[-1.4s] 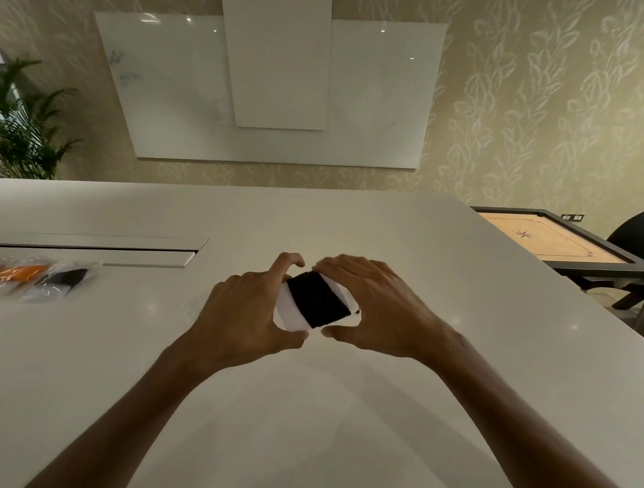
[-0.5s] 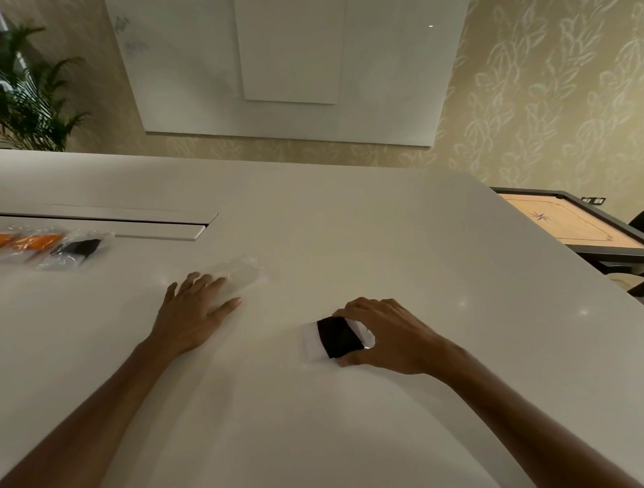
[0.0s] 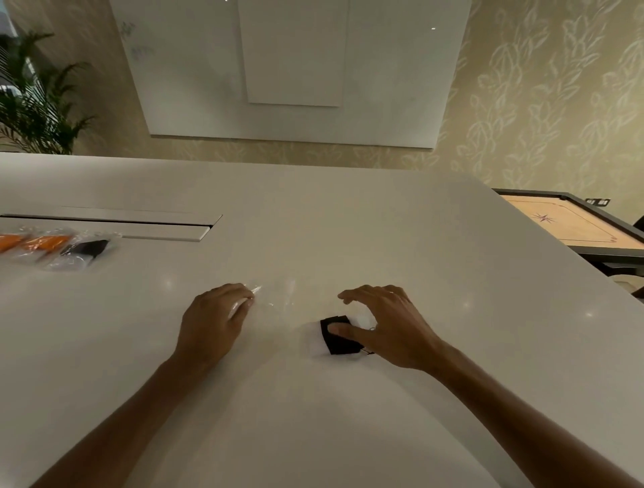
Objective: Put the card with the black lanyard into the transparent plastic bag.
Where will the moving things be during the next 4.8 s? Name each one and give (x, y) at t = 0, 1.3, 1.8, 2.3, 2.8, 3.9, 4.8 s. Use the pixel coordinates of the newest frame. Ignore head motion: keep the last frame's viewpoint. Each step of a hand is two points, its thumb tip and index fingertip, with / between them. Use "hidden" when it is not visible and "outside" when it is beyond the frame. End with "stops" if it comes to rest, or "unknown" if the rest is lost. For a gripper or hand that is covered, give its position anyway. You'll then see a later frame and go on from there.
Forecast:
white card wrapped with black lanyard: (341, 335) (348, 342) (348, 342) (348, 342) (348, 342) (339, 322) (327, 335)
transparent plastic bag: (268, 299) (313, 317) (316, 325) (313, 330) (310, 332) (287, 332) (295, 344)
left hand: (247, 300)/(251, 300) (329, 351)/(305, 279) (336, 359)/(305, 276) (341, 360)/(313, 294) (335, 361)/(309, 296) (311, 364)/(294, 303) (326, 378)/(305, 305)
right hand: (332, 324)/(338, 293) (340, 302)/(334, 290) (323, 325)/(310, 320) (319, 327)/(303, 326) (316, 320)/(301, 320) (335, 354)/(330, 297) (326, 338)/(329, 303)

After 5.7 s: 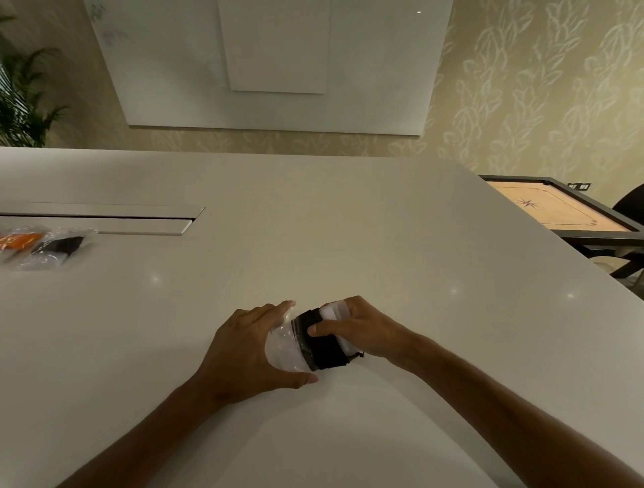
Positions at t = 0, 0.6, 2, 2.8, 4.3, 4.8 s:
white card wrapped with black lanyard: (319, 339) (314, 337) (288, 346) (280, 352) (282, 337) (288, 338)
left hand: (317, 381)/(293, 302) (318, 378)/(301, 300) (325, 360)/(296, 294) (268, 302)/(275, 304) (251, 290)/(260, 292) (254, 293)/(264, 296)
right hand: (310, 329)/(313, 331) (307, 326)/(304, 323) (295, 329)/(297, 329) (310, 308)/(314, 314) (322, 300)/(321, 307) (323, 294)/(321, 304)

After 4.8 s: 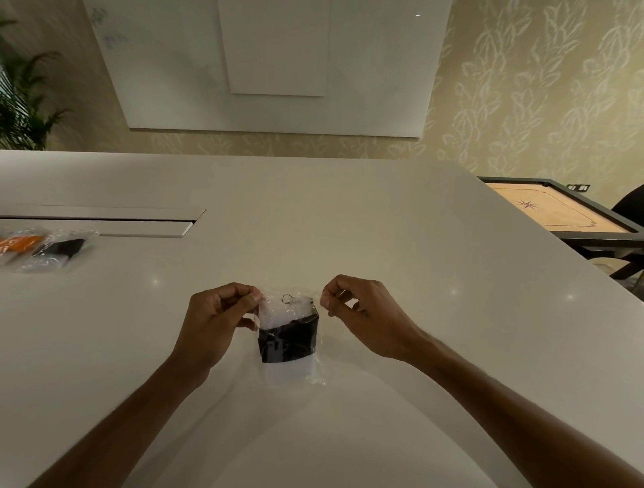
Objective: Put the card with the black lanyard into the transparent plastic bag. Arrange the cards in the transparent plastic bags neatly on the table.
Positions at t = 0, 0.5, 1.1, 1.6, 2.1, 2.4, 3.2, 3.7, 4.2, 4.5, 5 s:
white card wrapped with black lanyard: (288, 339) (287, 344) (283, 347) (283, 338) (188, 316) (147, 293) (115, 255) (106, 249) (91, 245) stops
transparent plastic bag: (289, 340) (287, 346) (285, 347) (284, 339) (186, 318) (146, 296) (113, 258) (102, 252) (87, 248) stops
left hand: (254, 295)/(265, 297) (260, 299)/(269, 299) (260, 302)/(266, 301) (246, 293)/(259, 297) (164, 283)/(169, 278) (121, 301)/(127, 282) (68, 277)/(77, 259) (23, 261)/(22, 246) outside outside outside
right hand: (323, 295)/(321, 306) (315, 305)/(314, 312) (314, 306)/(318, 316) (309, 300)/(311, 295) (187, 332)/(192, 295) (134, 306)/(145, 274) (93, 274)/(109, 250) (73, 263)/(91, 238) (7, 278)/(44, 247) outside/(26, 244) outside/(33, 247)

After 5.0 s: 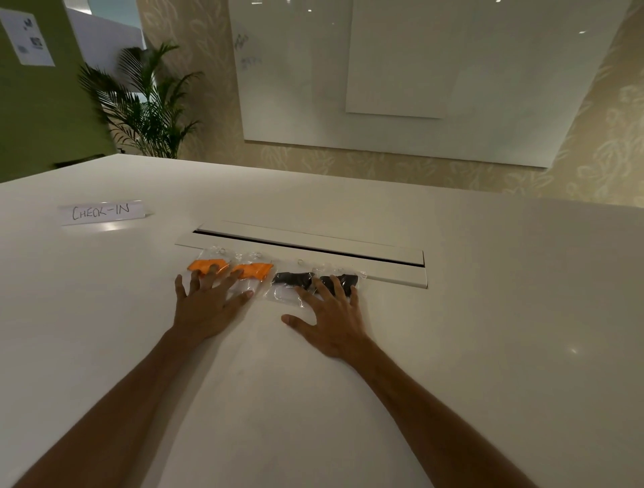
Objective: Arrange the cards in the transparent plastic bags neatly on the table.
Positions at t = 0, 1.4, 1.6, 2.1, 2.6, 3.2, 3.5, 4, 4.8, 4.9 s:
left hand: (247, 292)/(236, 267) (246, 312)/(237, 305) (231, 303)/(221, 301) (213, 266)/(182, 274) (213, 261)/(196, 262) (237, 254)/(244, 249) (241, 242)/(247, 242) (239, 245)/(244, 246) (248, 251)/(250, 252) (249, 251)/(251, 252)
right hand: (284, 316)/(298, 285) (306, 313)/(311, 300) (307, 315)/(307, 303) (252, 281)/(258, 271) (242, 282)/(251, 270) (255, 259)/(269, 260) (252, 247)/(261, 247) (259, 241)/(259, 245) (277, 251)/(275, 258) (281, 254)/(278, 259)

